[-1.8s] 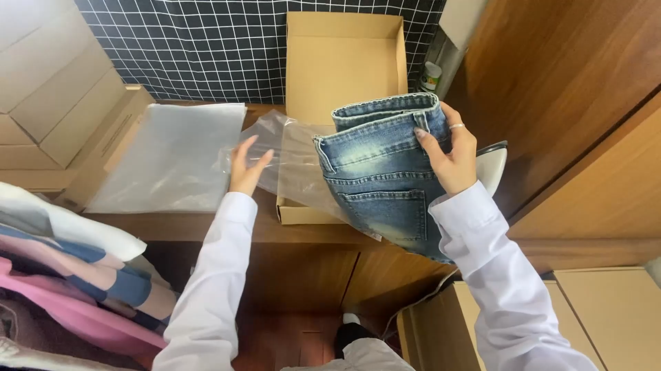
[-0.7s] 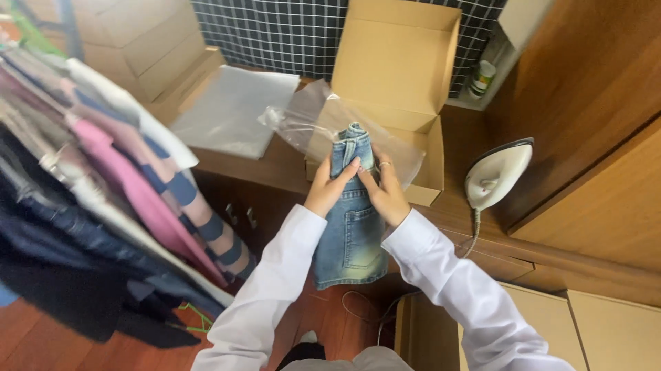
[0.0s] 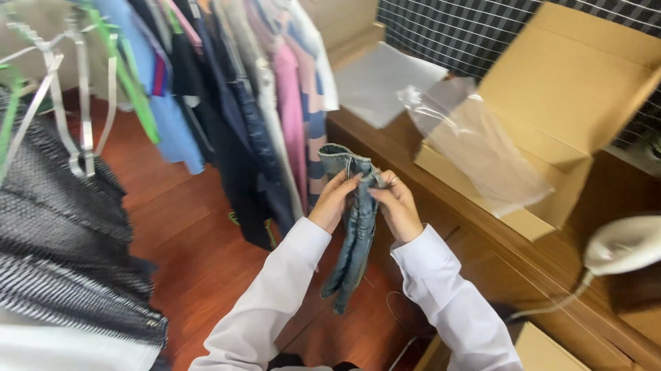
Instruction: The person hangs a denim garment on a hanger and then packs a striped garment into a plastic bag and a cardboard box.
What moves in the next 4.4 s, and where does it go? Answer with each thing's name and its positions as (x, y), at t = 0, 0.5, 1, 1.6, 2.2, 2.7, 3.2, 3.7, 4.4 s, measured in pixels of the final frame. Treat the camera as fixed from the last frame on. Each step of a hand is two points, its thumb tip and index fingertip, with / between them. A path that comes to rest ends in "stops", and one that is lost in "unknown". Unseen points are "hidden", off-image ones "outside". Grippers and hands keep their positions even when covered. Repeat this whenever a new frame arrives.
denim shorts: (354, 222) (225, 221) (121, 227) (74, 225) (82, 218) (197, 242) (311, 254) (333, 272) (324, 278)
green plastic hanger: (126, 88) (126, 88) (126, 88) (112, 67) (112, 57) (182, 114) (271, 184) (292, 196) (285, 214)
left hand: (365, 175)/(368, 169) (128, 192)/(134, 189) outside outside outside (56, 201)/(69, 204) (200, 194)/(190, 201) (229, 201)/(220, 213) (217, 200)/(212, 212)
right hand: (370, 189)/(378, 188) (300, 159)/(304, 159) (206, 135)/(206, 138) (145, 113)/(145, 117) (169, 105)/(173, 121) (294, 148)/(291, 171) (397, 196)/(397, 217) (422, 224)/(418, 244) (417, 271)/(402, 270)

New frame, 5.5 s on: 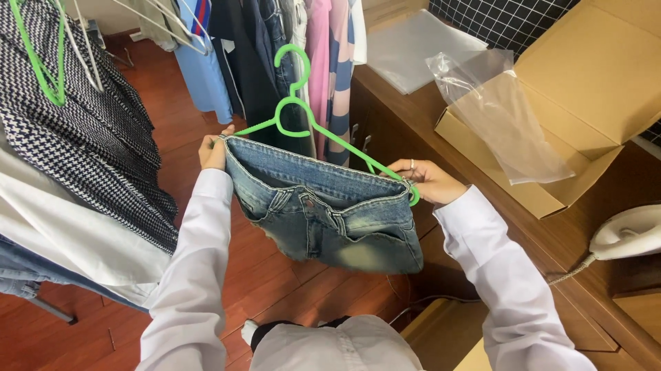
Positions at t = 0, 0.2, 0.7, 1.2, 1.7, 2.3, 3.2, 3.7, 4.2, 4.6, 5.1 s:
denim shorts: (322, 211) (318, 197) (311, 195) (317, 207) (325, 208) (313, 220) (308, 215) (309, 211) (322, 216) stops
green plastic hanger: (297, 129) (303, 132) (309, 127) (339, 153) (362, 157) (361, 163) (360, 155) (364, 158) (374, 156) (383, 157) (385, 158)
left hand: (240, 128)/(232, 141) (231, 125)/(225, 137) (214, 123)/(219, 130) (233, 126)/(242, 131) (254, 141)/(262, 140) (247, 185)/(261, 179) (241, 168)/(258, 162) (245, 158)/(255, 153) (250, 167)/(263, 170) (260, 165)/(271, 155) (261, 163)/(276, 152)
right hand: (396, 188)/(380, 169) (394, 194)/(385, 177) (411, 190)/(390, 174) (349, 154)/(341, 154) (364, 166)/(360, 172) (368, 164)/(367, 168) (375, 143)/(373, 162) (378, 146)/(375, 164) (388, 145)/(386, 163) (400, 145)/(395, 165) (402, 144)/(398, 164)

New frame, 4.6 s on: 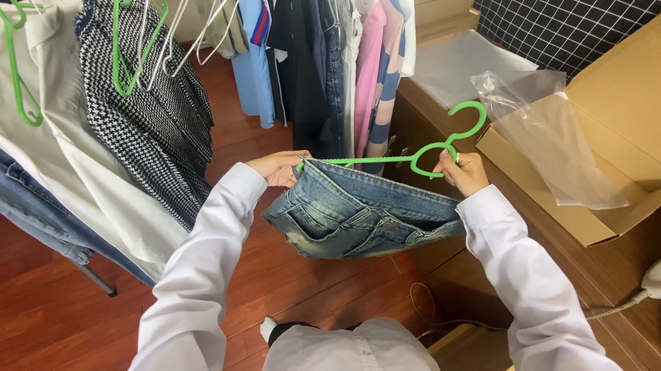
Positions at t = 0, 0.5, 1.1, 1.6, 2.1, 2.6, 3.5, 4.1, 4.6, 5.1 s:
denim shorts: (359, 211) (358, 213) (358, 220) (365, 219) (351, 202) (325, 198) (281, 85) (272, 46) (267, 40) (268, 35)
green plastic hanger: (423, 163) (426, 164) (419, 163) (396, 163) (374, 159) (315, 136) outside outside outside outside
left hand: (303, 161)/(315, 153) (306, 159)/(320, 150) (310, 176)/(323, 168) (296, 159)/(300, 156) (305, 143)/(305, 144) (247, 136)/(249, 132) (235, 33)/(237, 31) (233, 8)/(236, 7) (234, 10)/(237, 10) (225, 45)/(231, 43)
right hand: (442, 152)/(435, 171) (444, 151)/(438, 170) (435, 150)/(431, 170) (409, 153)/(409, 171) (397, 167)/(392, 177) (370, 159)/(366, 165) (288, 21)/(279, 25) outside (277, 8)/(279, 5) (324, 34)/(323, 22)

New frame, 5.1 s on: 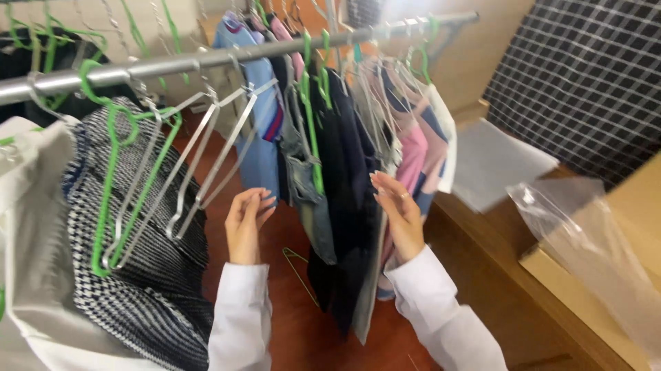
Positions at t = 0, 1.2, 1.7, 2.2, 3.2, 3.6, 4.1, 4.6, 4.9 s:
clear plastic zip bag: (589, 258) (589, 258) (574, 262) (564, 253) (489, 243) (490, 241) (494, 246) (518, 249) (531, 251)
left hand: (256, 196)/(262, 191) (512, 236)/(513, 237) (562, 248)/(562, 250) (596, 289)/(581, 294) (535, 281)/(527, 279) (589, 322)/(576, 320) (569, 314)/(564, 317) (478, 264)/(477, 271) (491, 271)/(491, 278)
right hand: (382, 193)/(378, 175) outside outside (580, 298)/(580, 294) (609, 319)/(608, 327) (597, 318)/(597, 333) (616, 311)/(618, 333) outside outside

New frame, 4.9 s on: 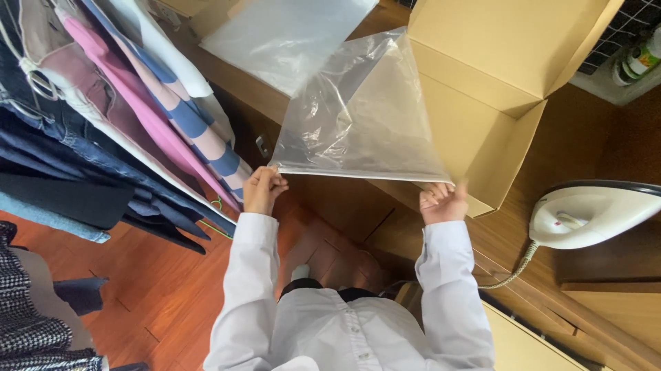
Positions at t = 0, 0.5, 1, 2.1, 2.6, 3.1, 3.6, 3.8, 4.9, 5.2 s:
clear plastic zip bag: (359, 115) (378, 119) (408, 159) (439, 177) (428, 180) (428, 186) (425, 191) (421, 194) (391, 183) (370, 171)
left hand: (277, 169)/(278, 177) (319, 156)/(336, 156) (318, 144)/(318, 146) (330, 166)/(327, 171) (311, 156)/(313, 157) (333, 146)/(332, 148) (339, 147)/(336, 148) (328, 159)/(326, 162) (293, 121)/(295, 124) (267, 105)/(271, 113)
right hand: (465, 176)/(452, 192) (372, 172)/(379, 162) (493, 213)/(496, 213) (522, 244)/(530, 249) (520, 243)/(527, 248) (525, 235)/(523, 238) (523, 229)/(523, 235) (517, 242)/(516, 246) (506, 166)/(507, 172) (481, 127)/(482, 134)

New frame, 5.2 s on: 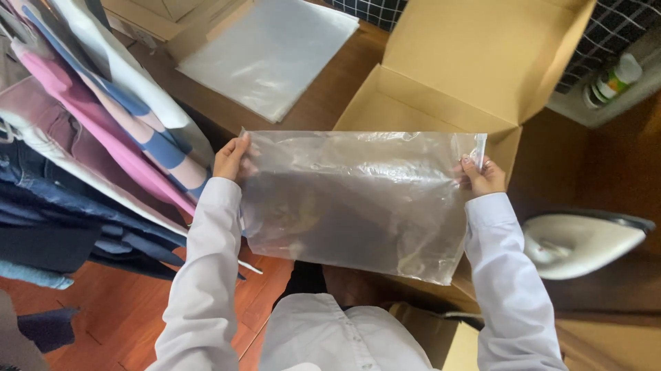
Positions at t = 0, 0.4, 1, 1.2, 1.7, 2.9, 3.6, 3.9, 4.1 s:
clear plastic zip bag: (356, 201) (342, 140) (293, 83) (287, 78) (272, 65) (269, 43) (267, 37) (267, 39) (269, 43)
left hand: (249, 137)/(253, 145) (240, 92)/(238, 95) (211, 69)/(211, 61) (204, 67)/(203, 59) (205, 63)/(201, 54) (222, 77)/(203, 62) (219, 66)/(201, 61) (229, 78)/(213, 73) (231, 79)/(214, 74)
right hand: (464, 157)/(465, 163) (435, 89)/(437, 95) (376, 59)/(398, 39) (368, 55)/(372, 48) (333, 44)/(337, 37) (333, 51)/(341, 45) (329, 51)/(344, 45) (312, 72)/(321, 58) (332, 74)/(345, 62)

